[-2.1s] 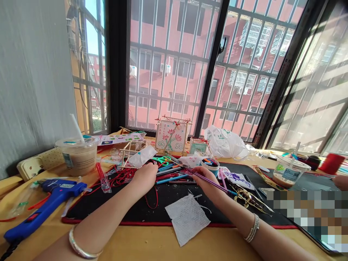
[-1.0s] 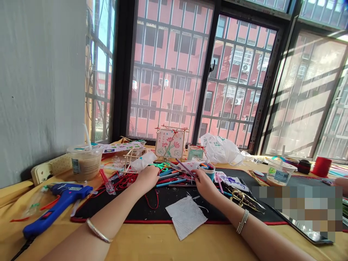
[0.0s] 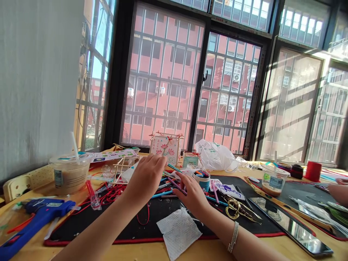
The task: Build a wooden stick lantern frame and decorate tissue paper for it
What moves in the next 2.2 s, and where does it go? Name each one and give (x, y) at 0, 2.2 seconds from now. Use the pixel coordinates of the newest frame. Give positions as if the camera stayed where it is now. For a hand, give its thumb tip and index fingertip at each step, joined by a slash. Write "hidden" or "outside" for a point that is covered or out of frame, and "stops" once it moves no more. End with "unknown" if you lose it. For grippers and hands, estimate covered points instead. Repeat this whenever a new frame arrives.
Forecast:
white tissue paper square: (178, 232) (163, 197)
teal green marker pen: (173, 167) (178, 192)
left hand: (161, 166)/(164, 169) outside/(154, 257)
right hand: (176, 188)/(176, 174) (166, 180)/(167, 181)

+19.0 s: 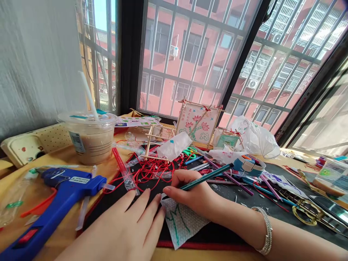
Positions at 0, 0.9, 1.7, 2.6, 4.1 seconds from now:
teal green marker pen: (201, 180) (203, 182) (205, 182) (206, 181) (210, 177)
left hand: (154, 233)/(166, 209) (161, 234)/(168, 212) (161, 230)/(168, 213) (158, 227)/(165, 211) (152, 243)/(174, 212)
right hand: (163, 191)/(177, 195) (162, 193)/(177, 198) (166, 190)/(180, 196) (169, 184)/(181, 192) (176, 180)/(187, 189)

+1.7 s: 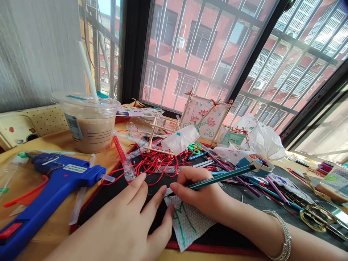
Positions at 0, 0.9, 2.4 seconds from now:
teal green marker pen: (214, 180) (215, 178) (220, 175)
left hand: (162, 228)/(170, 209) (159, 223)/(167, 207) (152, 240)/(177, 209)
right hand: (170, 186)/(186, 193) (173, 179)/(186, 189) (181, 175)/(193, 186)

